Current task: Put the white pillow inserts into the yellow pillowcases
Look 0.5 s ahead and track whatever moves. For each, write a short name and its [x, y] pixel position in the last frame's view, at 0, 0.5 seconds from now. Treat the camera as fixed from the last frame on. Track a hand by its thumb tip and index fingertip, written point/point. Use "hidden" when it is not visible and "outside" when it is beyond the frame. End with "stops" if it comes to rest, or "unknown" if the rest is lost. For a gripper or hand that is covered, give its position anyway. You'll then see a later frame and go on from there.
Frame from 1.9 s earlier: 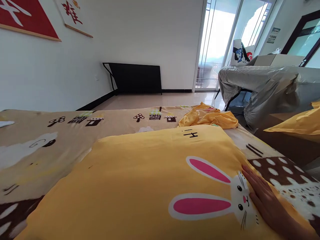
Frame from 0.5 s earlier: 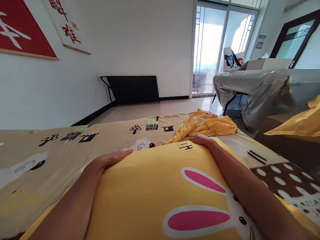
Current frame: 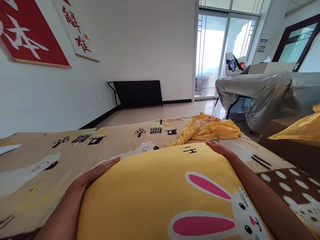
right hand: [206, 141]/[204, 144] [222, 147]/[220, 143]

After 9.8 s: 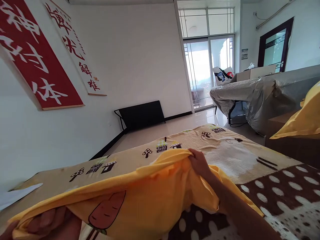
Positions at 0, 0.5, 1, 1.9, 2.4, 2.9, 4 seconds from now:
empty yellow pillowcase with carrot print: [150, 193] [179, 184] [186, 191] [187, 190] [179, 187] [165, 202] [177, 201]
right hand: [188, 157]/[184, 159] [214, 137]/[214, 136] [200, 151]/[197, 150] [196, 150]/[195, 149] [200, 143]/[201, 144] [188, 156]/[186, 157] [179, 202]/[178, 205]

